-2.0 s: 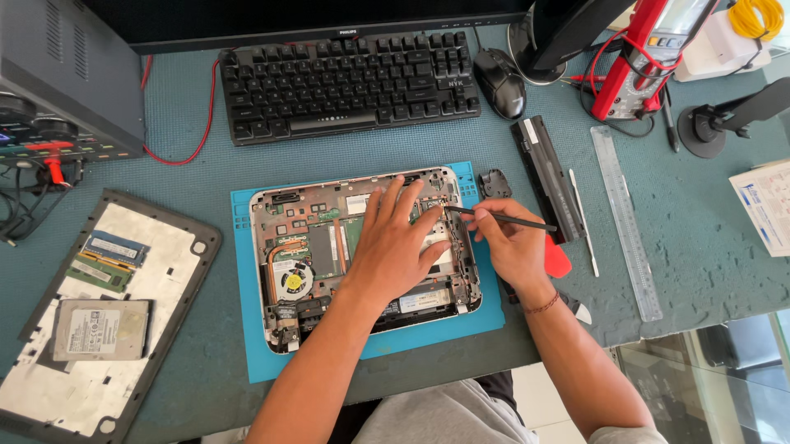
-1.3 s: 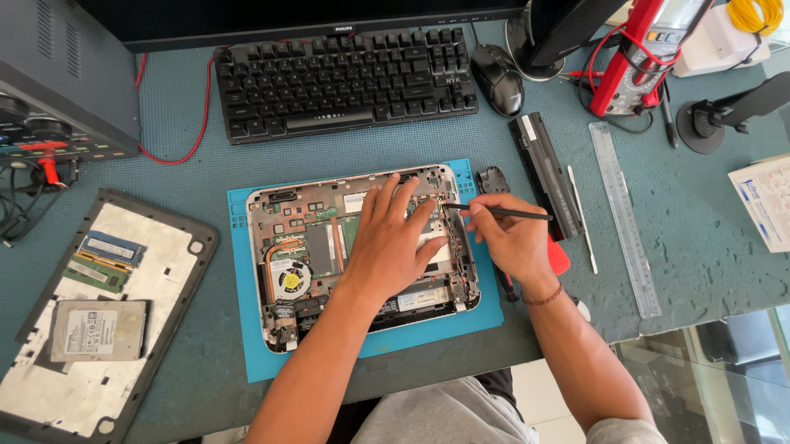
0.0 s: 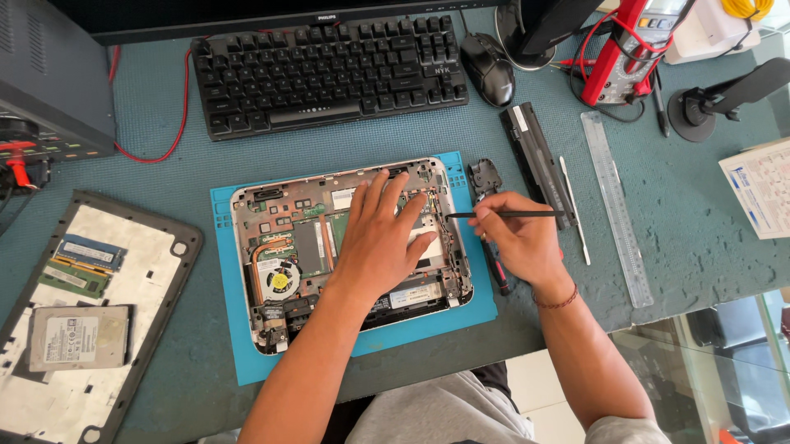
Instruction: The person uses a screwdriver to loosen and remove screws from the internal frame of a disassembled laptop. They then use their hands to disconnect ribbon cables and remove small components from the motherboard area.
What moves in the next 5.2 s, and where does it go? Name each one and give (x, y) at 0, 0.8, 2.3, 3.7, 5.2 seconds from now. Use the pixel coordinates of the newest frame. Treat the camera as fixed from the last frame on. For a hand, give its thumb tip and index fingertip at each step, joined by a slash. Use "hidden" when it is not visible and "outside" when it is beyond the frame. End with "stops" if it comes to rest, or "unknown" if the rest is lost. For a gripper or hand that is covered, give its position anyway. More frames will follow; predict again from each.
black plastic spudger: (505, 215) (556, 206) (498, 221) (466, 270) (457, 268)
left hand: (431, 235)/(422, 199) (428, 233)/(422, 198) (424, 228)/(421, 202) (435, 208)/(438, 210) (440, 212)/(432, 208)
right hand: (480, 208)/(476, 212) (548, 196)/(535, 208) (474, 213)/(466, 216) (446, 247)/(443, 237) (445, 246)/(442, 237)

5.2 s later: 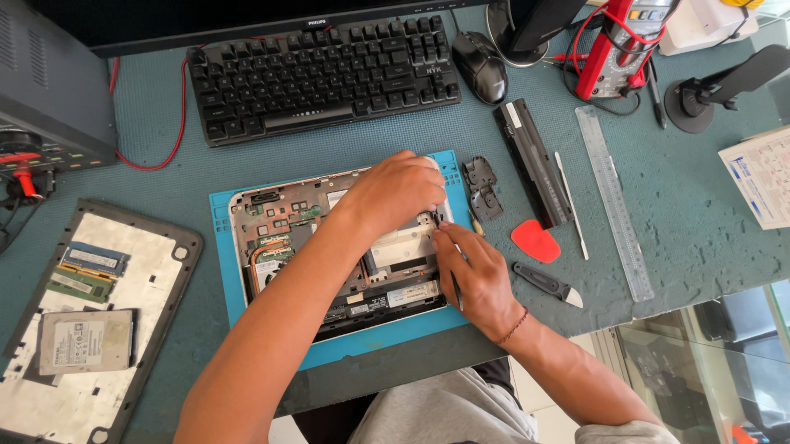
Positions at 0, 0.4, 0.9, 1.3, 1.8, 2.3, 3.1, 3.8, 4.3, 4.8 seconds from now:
black plastic spudger: (449, 265) (450, 265) (488, 207) (483, 190) (481, 188) (484, 182) (485, 186) (490, 188) (485, 203) (485, 195)
left hand: (434, 210)/(426, 207) (430, 202)/(423, 209) (417, 202)/(420, 194) (414, 210)/(414, 200) (421, 227)/(420, 213) (453, 236)/(430, 208) (467, 235)/(434, 208) (465, 233)/(433, 210) (458, 232)/(429, 206) (458, 230)/(431, 206)
right hand: (438, 244)/(434, 235) (438, 244)/(436, 233) (460, 198)/(457, 201) (461, 187)/(456, 194) (464, 184)/(460, 192) (466, 180)/(472, 177) (463, 183)/(468, 187) (466, 185)/(470, 189) (461, 196)/(464, 193) (464, 188)/(461, 195)

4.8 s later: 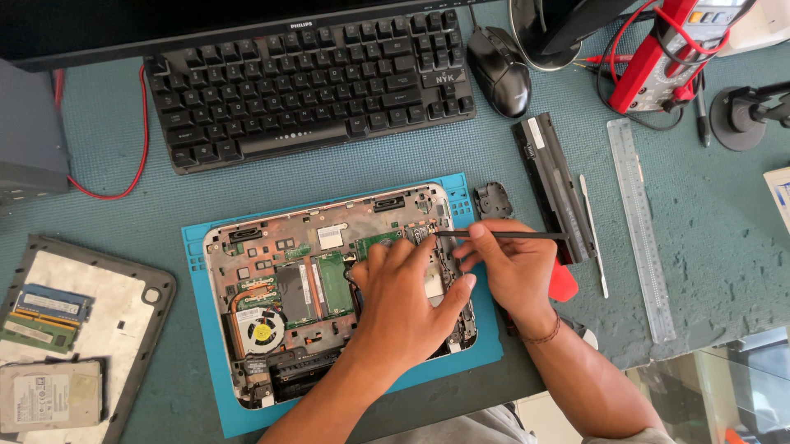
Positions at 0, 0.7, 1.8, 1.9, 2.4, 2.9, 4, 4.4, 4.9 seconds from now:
black plastic spudger: (500, 234) (498, 229) (495, 219) (494, 219) (493, 216) (497, 217) (496, 230) (496, 225) (493, 221)
right hand: (475, 226)/(471, 232) (479, 222)/(475, 224) (478, 213)/(471, 219) (475, 211)/(469, 217) (475, 207)/(466, 216) (482, 208)/(474, 217) (470, 222)/(468, 224) (472, 217)/(467, 216) (470, 211)/(464, 215)

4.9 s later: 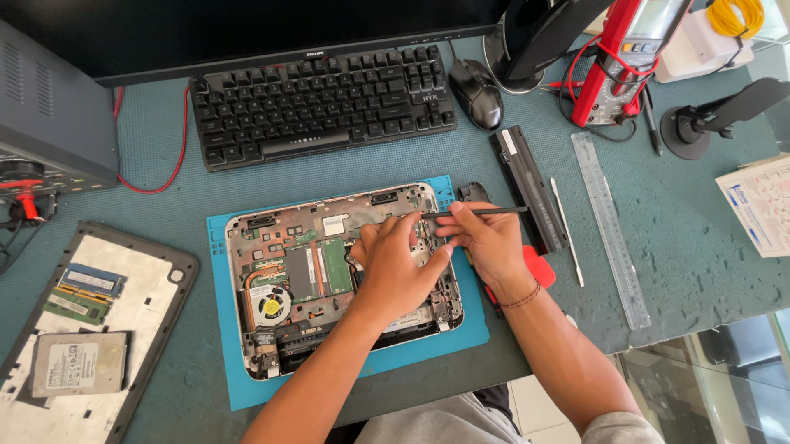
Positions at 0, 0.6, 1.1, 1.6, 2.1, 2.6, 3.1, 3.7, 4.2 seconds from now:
black plastic spudger: (475, 212) (481, 219) (481, 219) (486, 215) (484, 217) (489, 214) stops
left hand: (450, 257)/(420, 221) (441, 251)/(418, 221) (424, 233)/(414, 242) (419, 232)/(414, 234) (432, 230)/(425, 231) (429, 233)/(434, 228) (445, 243)/(452, 239) (436, 247)/(444, 239) (444, 252)/(450, 241)
right hand: (455, 203)/(451, 209) (463, 211)/(462, 212) (462, 209)/(458, 212) (470, 205)/(465, 212) (461, 211)/(455, 218) (475, 206)/(468, 214) stops

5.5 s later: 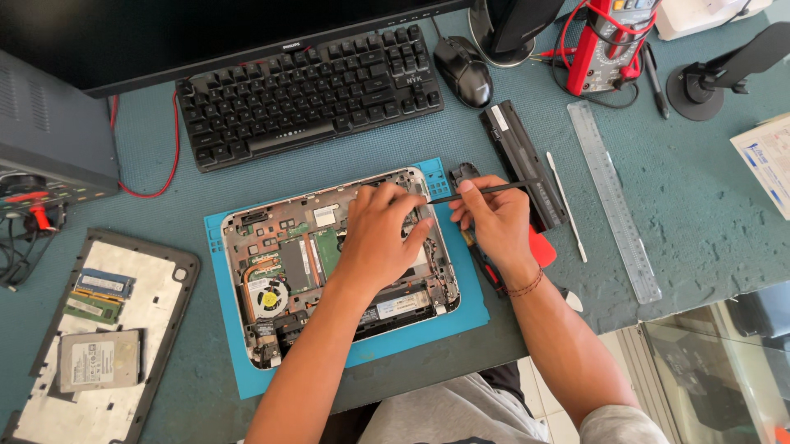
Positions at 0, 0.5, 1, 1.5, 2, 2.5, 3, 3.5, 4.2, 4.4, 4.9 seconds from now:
black plastic spudger: (478, 191) (481, 188) (470, 201) (468, 200) (462, 206) (462, 210) (458, 213) (440, 220) (449, 180) (453, 173) (430, 148)
left hand: (427, 222)/(423, 205) (419, 219)/(412, 209) (417, 222)/(406, 199) (415, 221)/(407, 203) (415, 220)/(408, 207) (416, 219)/(406, 203) (415, 219)/(408, 202) (416, 221)/(405, 201) (415, 223)/(401, 203) (414, 223)/(400, 196) (414, 224)/(402, 204)
right hand: (466, 184)/(458, 194) (472, 181)/(460, 189) (451, 192)/(443, 199) (449, 191)/(438, 198) (441, 196)/(433, 203) (438, 197)/(432, 202) (436, 201)/(431, 204) (421, 209)/(419, 210) (422, 181)/(419, 186) (430, 181)/(427, 182) (413, 172)/(404, 147)

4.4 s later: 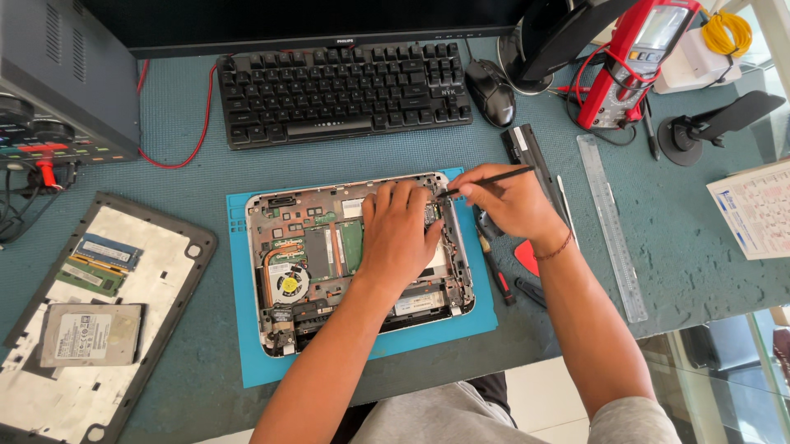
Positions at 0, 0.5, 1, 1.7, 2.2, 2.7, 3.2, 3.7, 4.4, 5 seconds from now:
black plastic spudger: (485, 181) (464, 156) (452, 154) (421, 154) (416, 151) (413, 154) (414, 156) (414, 157) (499, 157) (453, 188)
right hand: (462, 187)/(459, 187) (446, 177)/(439, 152) (440, 175)/(428, 154) (419, 182)/(401, 159) (418, 184)/(392, 153) (415, 182)/(392, 156) (415, 182)/(394, 162) (416, 183)/(396, 164) (493, 176)/(484, 171) (459, 201)/(459, 194)

